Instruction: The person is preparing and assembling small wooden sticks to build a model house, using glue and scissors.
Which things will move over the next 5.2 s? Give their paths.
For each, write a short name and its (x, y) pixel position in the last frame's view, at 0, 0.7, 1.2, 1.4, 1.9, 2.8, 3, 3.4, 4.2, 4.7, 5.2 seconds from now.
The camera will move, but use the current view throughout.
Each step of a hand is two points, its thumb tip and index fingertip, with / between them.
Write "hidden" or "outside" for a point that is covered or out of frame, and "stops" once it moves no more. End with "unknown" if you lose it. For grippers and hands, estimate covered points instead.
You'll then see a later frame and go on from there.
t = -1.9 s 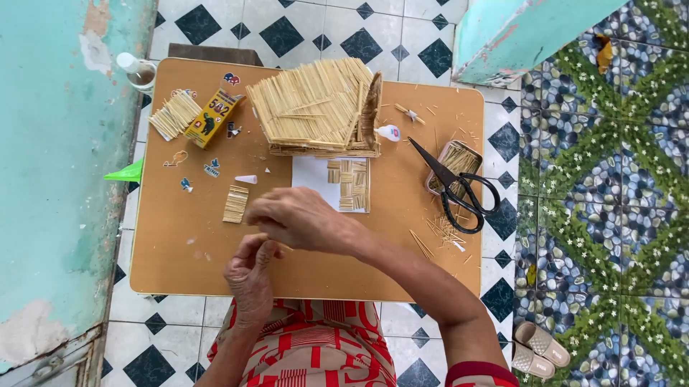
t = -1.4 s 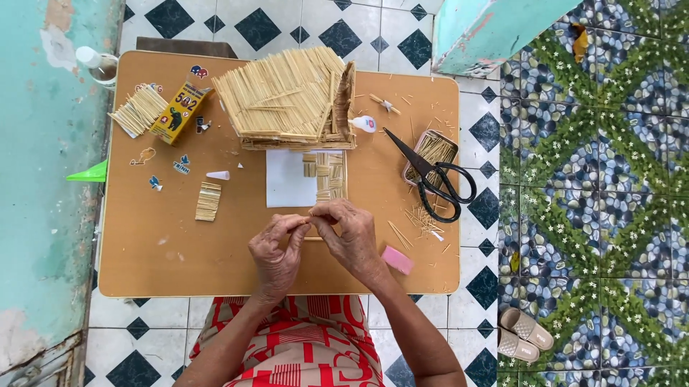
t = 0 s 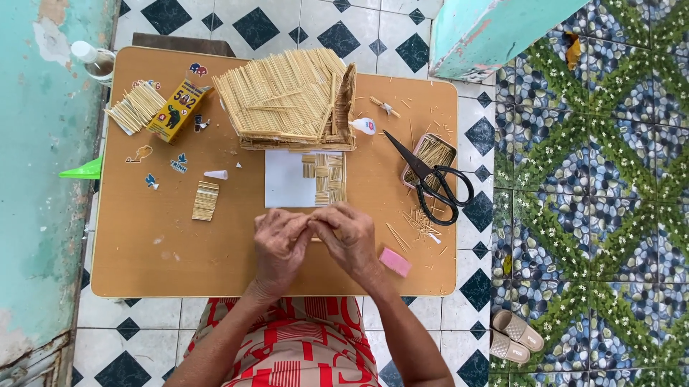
pink rectangular block: (395, 262) (395, 262) (395, 262) (395, 262) (395, 262) (385, 258) (384, 259) (406, 235) (406, 229) (433, 214) (406, 228)
small bundle of thin wooden sticks: (310, 219) (308, 225) (308, 225) (308, 226) (324, 227) (326, 207) (337, 209) (367, 213) (383, 228) (381, 228) (372, 230)
left hand: (312, 222)/(311, 222) (316, 225)/(319, 217) (305, 228)/(307, 221) (312, 228)/(312, 221) (315, 227)/(324, 223) (323, 216)/(329, 220) (331, 219)/(337, 223) (359, 218)/(365, 227) (380, 229)/(382, 237) (372, 235)/(376, 244) (363, 236)/(369, 245)
right hand: (312, 220)/(312, 218) (308, 222)/(305, 220) (308, 223)/(308, 220) (306, 226)/(307, 223) (315, 224)/(316, 222) (387, 267)/(394, 244) (385, 265)/(392, 249) (407, 240)/(417, 231) (405, 227)/(404, 227) (428, 213)/(435, 212) (384, 226)/(388, 217)

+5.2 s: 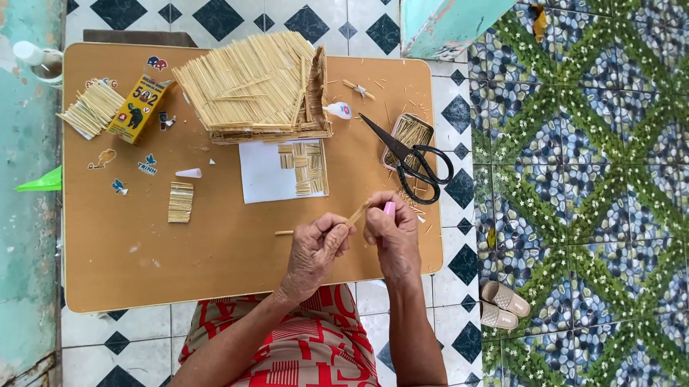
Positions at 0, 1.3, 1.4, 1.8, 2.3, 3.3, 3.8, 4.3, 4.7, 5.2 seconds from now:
pink rectangular block: (390, 211) (371, 204) (369, 204) (373, 192) (356, 201) (368, 202) (369, 209) (363, 209) (366, 209) (353, 217)
small bundle of thin wooden sticks: (356, 216) (342, 212) (339, 213) (311, 199) (320, 212) (350, 205) (350, 210) (345, 211) (346, 212) (330, 212)
left hand: (348, 223)/(355, 231) (332, 222)/(339, 225) (329, 220)/(336, 221) (305, 212)/(316, 216) (317, 223)/(322, 234) (231, 217)/(246, 219) (36, 117)/(62, 111) (84, 112)/(96, 104) (71, 97)/(78, 83) (317, 226)/(325, 222)
right hand: (368, 211)/(372, 202) (346, 208)/(352, 203) (343, 208)/(349, 203) (346, 192)/(354, 191) (330, 208)/(332, 195) (341, 205)/(346, 204) (344, 211)/(346, 215) (340, 211)/(342, 215) (344, 212)/(344, 215) (315, 219)/(327, 219)

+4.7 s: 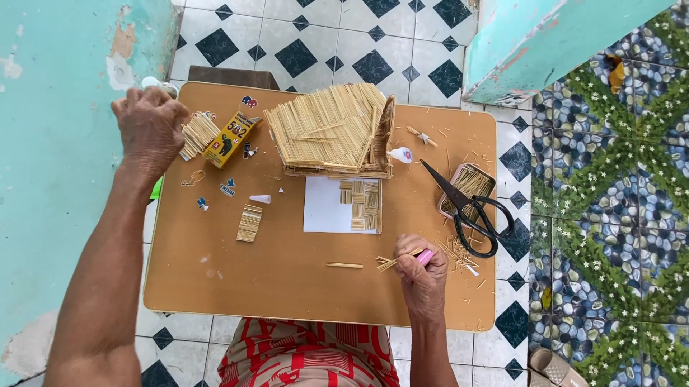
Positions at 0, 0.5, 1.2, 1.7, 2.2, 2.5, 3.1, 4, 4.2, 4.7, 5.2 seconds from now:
pink rectangular block: (424, 257) (411, 263) (435, 260) (447, 255) (462, 241) (448, 239) hidden hidden hidden hidden (436, 263)
small bundle of thin wooden sticks: (404, 257) (387, 254) (408, 252) (396, 239) (407, 248) (406, 253) (403, 250) (410, 257) (412, 265) (408, 248) (403, 244)
left hand: (178, 124)/(186, 114) (372, 266)/(381, 263) (401, 262)/(405, 264) (387, 249)/(389, 256) (395, 253)/(395, 261) (397, 258)/(396, 263) (395, 253)/(394, 263) (394, 263)/(395, 272) (394, 275)/(394, 280) (406, 257)/(407, 252) (397, 257)/(399, 257)
right hand: (401, 257)/(401, 259) (371, 259)/(383, 261) (402, 247)/(410, 251) (464, 231)/(448, 227) (454, 232)/(459, 221) (438, 232)/(437, 227) (422, 240)/(426, 232) (417, 255)/(399, 245) (408, 267)/(402, 264) (404, 246)/(401, 244) (434, 257)/(436, 236)

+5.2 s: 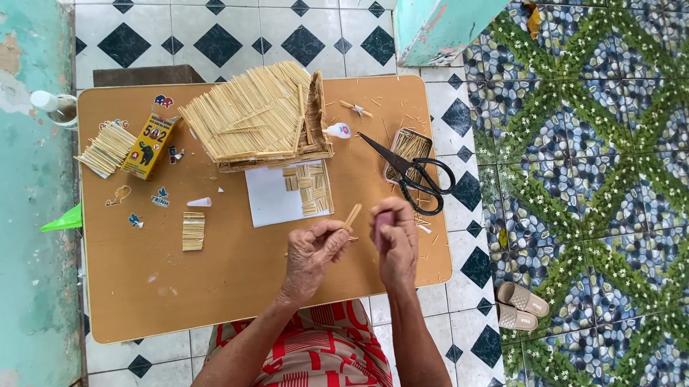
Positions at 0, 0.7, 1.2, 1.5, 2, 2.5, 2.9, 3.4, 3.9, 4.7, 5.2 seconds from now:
pink rectangular block: (383, 230) (399, 206) (346, 227) (348, 223) (388, 196) (410, 201) (364, 193) (375, 196) stops
small bundle of thin wooden sticks: (351, 218) (352, 225) (334, 227) (335, 232) (340, 221) (320, 217) (321, 220) (341, 233) (351, 244) (310, 233) (349, 235)
left hand: (347, 232)/(349, 232) (349, 238)/(351, 242) (343, 229)/(342, 233) (335, 225)/(336, 229) (332, 233)/(337, 237) (313, 229)/(320, 234) (315, 235)/(323, 239) (332, 248)/(340, 247) (351, 253)/(355, 247) (317, 233)/(324, 230) (344, 236)/(351, 228)
right hand: (382, 225)/(381, 204) (390, 212)/(408, 197) (342, 228)/(349, 219) (343, 225)/(345, 212) (386, 200)/(397, 192) (406, 202)/(413, 193) (363, 197)/(368, 185) (353, 235)/(349, 218) (357, 250)/(354, 244) (359, 213)/(358, 210) (352, 227)/(355, 222)

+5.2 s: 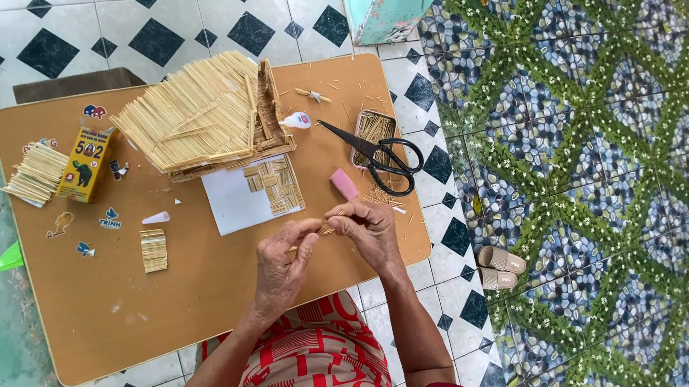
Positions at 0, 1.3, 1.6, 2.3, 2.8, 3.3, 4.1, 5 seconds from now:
pink rectangular block: (346, 185) (346, 185) (346, 185) (346, 185) (346, 185) (346, 185) (342, 190) (372, 183)
small bundle of thin wooden sticks: (321, 229) (330, 240) (334, 235) (328, 232) (333, 231) (292, 227) (305, 202) (314, 213)
left hand: (316, 231)/(323, 222) (321, 243)/(319, 244) (335, 237)/(330, 215) (330, 238)/(332, 233) (336, 241)/(341, 230) (298, 231)/(304, 227) (301, 211)/(306, 208) (309, 221)/(315, 221)
right hand: (323, 220)/(326, 215) (333, 243)/(334, 246) (333, 241)/(335, 248) (346, 246)/(346, 228) (342, 229)/(338, 225) (392, 196)/(385, 190) (347, 201)/(351, 187) (375, 190)/(385, 178)

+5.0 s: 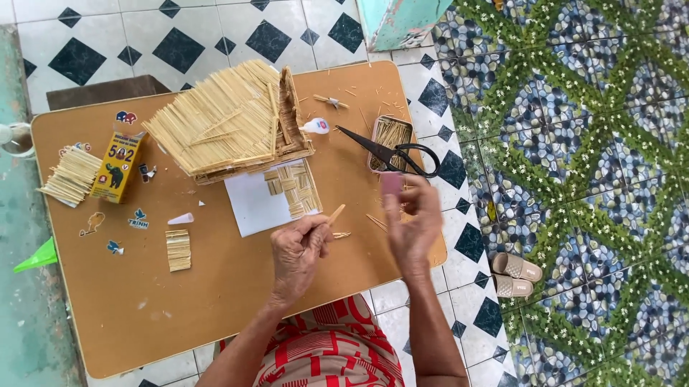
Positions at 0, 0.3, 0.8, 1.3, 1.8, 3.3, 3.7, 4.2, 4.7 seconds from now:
pink rectangular block: (391, 188) (358, 237) (362, 224) (380, 213) (373, 207) (362, 184) stops
small bundle of thin wooden sticks: (334, 216) (355, 247) (357, 240) (345, 226) (346, 225) (331, 237) stops
left hand: (328, 224)/(334, 224) (353, 258)/(355, 259) (357, 250)/(361, 246) (343, 235)/(348, 238) (340, 237)/(347, 241) (332, 243)/(337, 238) (330, 239)/(333, 234) (332, 244)/(331, 240) (334, 245)/(333, 245)
right hand: (393, 194)/(404, 183) (373, 253)/(355, 252) (355, 235)/(355, 237) (377, 217)/(395, 194) (365, 209)/(369, 196) (328, 231)/(330, 231) (323, 227)/(327, 229) (335, 228)/(324, 228) (335, 232)/(336, 234)

